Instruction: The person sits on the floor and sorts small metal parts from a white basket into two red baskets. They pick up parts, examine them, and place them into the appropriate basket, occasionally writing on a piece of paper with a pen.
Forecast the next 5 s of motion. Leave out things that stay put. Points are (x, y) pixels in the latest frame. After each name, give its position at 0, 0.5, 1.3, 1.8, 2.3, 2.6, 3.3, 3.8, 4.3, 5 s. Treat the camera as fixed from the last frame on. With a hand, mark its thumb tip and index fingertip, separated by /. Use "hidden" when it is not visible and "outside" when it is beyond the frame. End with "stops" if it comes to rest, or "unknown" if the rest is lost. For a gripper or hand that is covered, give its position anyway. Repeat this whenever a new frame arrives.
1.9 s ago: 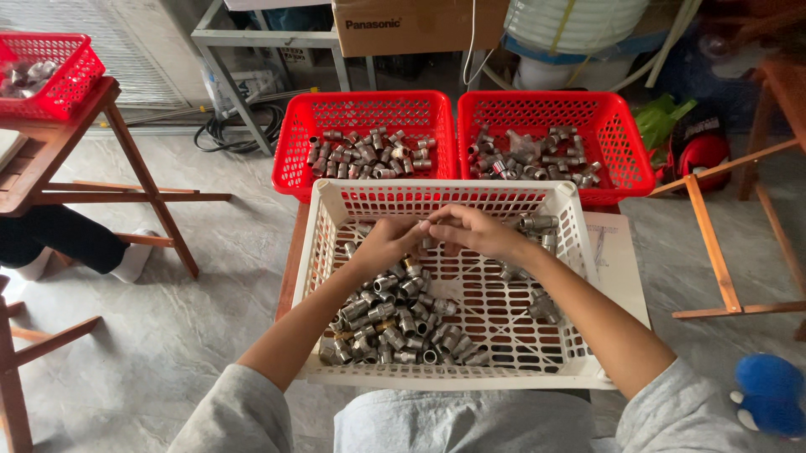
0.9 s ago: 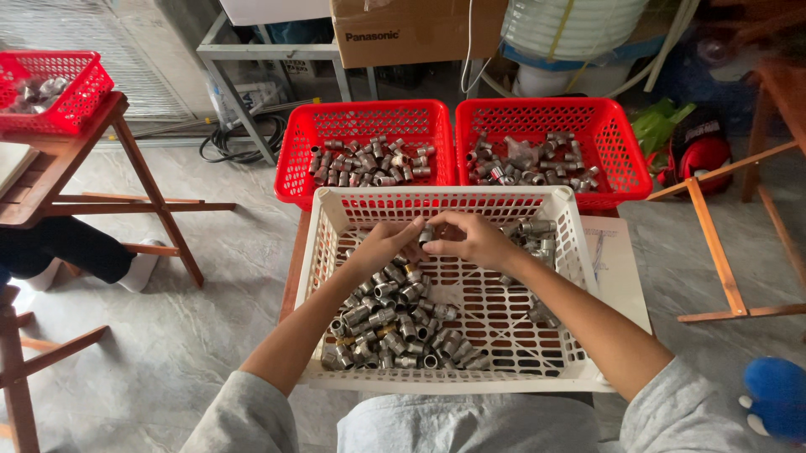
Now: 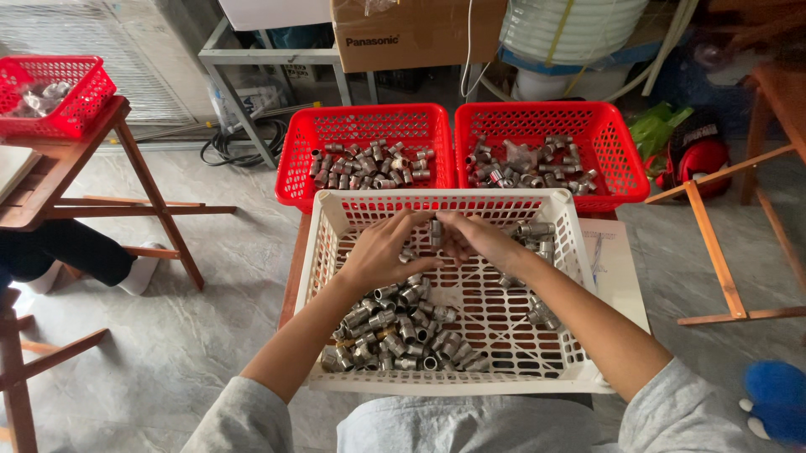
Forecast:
left hand: (440, 261)/(432, 215) (439, 254)/(434, 222) (437, 249)/(435, 233) (438, 247)/(435, 233) (430, 238)/(428, 225) (422, 233)/(422, 222) (424, 237)/(424, 226) (435, 243)/(430, 231) stops
right hand: (440, 215)/(440, 251) (436, 218)/(428, 254) (438, 226)/(425, 244) (448, 202)/(422, 234) (448, 220)/(436, 222) (440, 219)/(436, 220) (425, 226)/(421, 233) (422, 230)/(422, 231) (438, 208)/(428, 227) (446, 202)/(428, 224)

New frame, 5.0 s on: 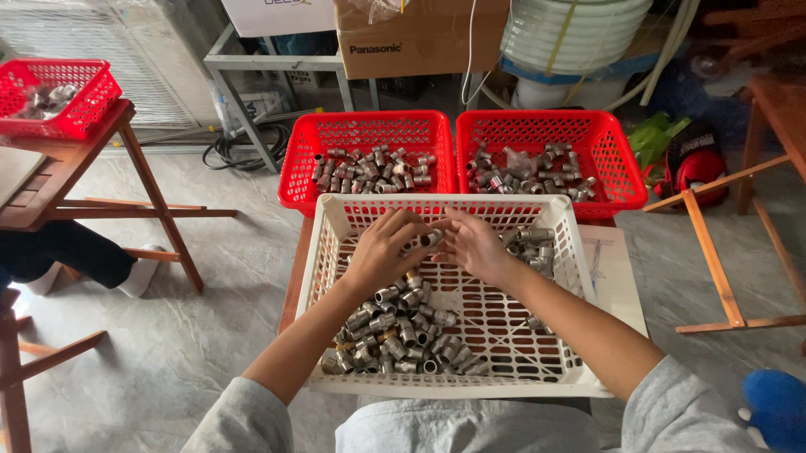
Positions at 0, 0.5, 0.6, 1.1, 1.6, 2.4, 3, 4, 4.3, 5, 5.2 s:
silver metal pipe fitting: (429, 238) (432, 235) (424, 226) (323, 163) hidden hidden hidden hidden hidden hidden hidden
short silver metal pipe fitting: (445, 318) (445, 318) (445, 318) (445, 318) (445, 318) (445, 318) (445, 318) (445, 318) (445, 318) (445, 318) (443, 300)
blue ballpoint pen: (597, 262) (597, 262) (597, 262) (597, 262) (597, 262) (597, 262) (683, 244) (665, 231) (611, 246) hidden hidden
left hand: (433, 246)/(432, 232) (429, 241)/(426, 227) (420, 234)/(419, 220) (344, 178)/(331, 176) (327, 156)/(318, 144) outside (620, 390)/(639, 353) (613, 373)/(635, 351) (611, 382)/(633, 362) outside outside
right hand: (447, 207)/(429, 228) (447, 211)/(433, 229) (449, 209)/(431, 229) (436, 224)/(432, 238) (433, 234)/(431, 243) (605, 276)/(602, 252) (641, 237)/(651, 243) (641, 234)/(643, 240) (606, 249)/(598, 244) (434, 303)/(437, 296) (446, 340)/(430, 312)

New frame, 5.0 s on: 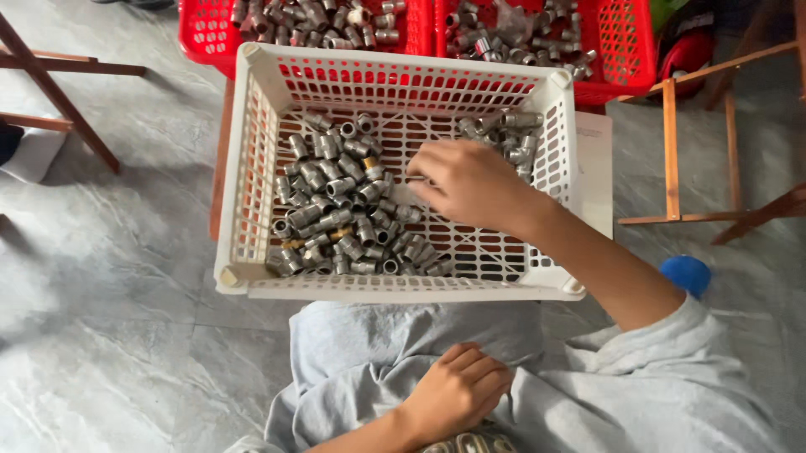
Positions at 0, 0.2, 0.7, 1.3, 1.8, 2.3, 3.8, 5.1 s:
short silver metal pipe fitting: (409, 214) (411, 191) (419, 105) (415, 115) (398, 112) (400, 129) (400, 127) (400, 121)
left hand: (508, 384)/(506, 381) (495, 406)/(498, 395) (395, 153)/(399, 80) (413, 136)/(415, 96) (408, 118)/(393, 129) (406, 102)/(393, 150) (409, 146)/(403, 117) (400, 134)/(404, 107)
right hand: (409, 187)/(412, 178) (416, 226)/(400, 196) (427, 116)/(415, 97) (412, 125)/(402, 110) (426, 105)/(416, 98) (399, 155)/(396, 129) (391, 155)/(407, 126) (410, 138)/(412, 112)

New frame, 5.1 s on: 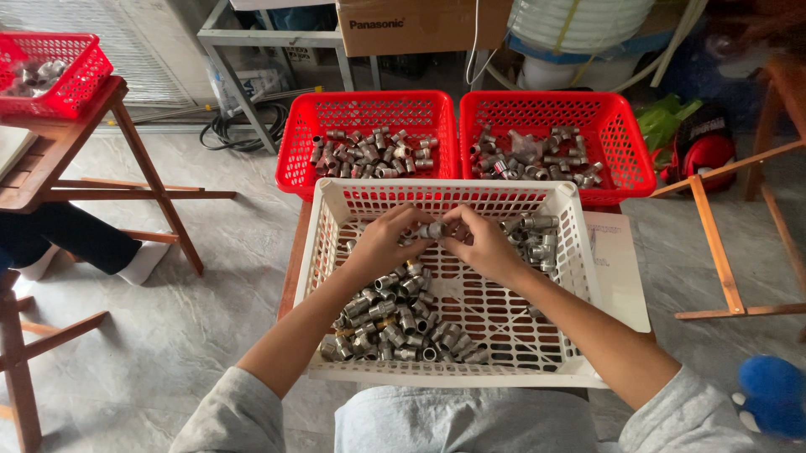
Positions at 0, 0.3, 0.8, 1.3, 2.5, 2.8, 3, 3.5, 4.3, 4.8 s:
left hand: (431, 240)/(433, 220) (427, 239)/(430, 222) (426, 244)/(427, 221) (432, 241)/(435, 213) (431, 224)/(436, 208) (436, 223)/(448, 226) (441, 226)/(447, 241) (445, 235)/(451, 250) (338, 168)/(325, 155) (357, 123)/(352, 108)
right hand: (439, 243)/(440, 224) (440, 245)/(436, 226) (436, 242)/(427, 228) (450, 233)/(439, 208) (438, 240)/(443, 220) (441, 229)/(443, 224) (442, 229)/(446, 234) (445, 229)/(454, 255) (436, 242)/(442, 258) (461, 226)/(464, 240)

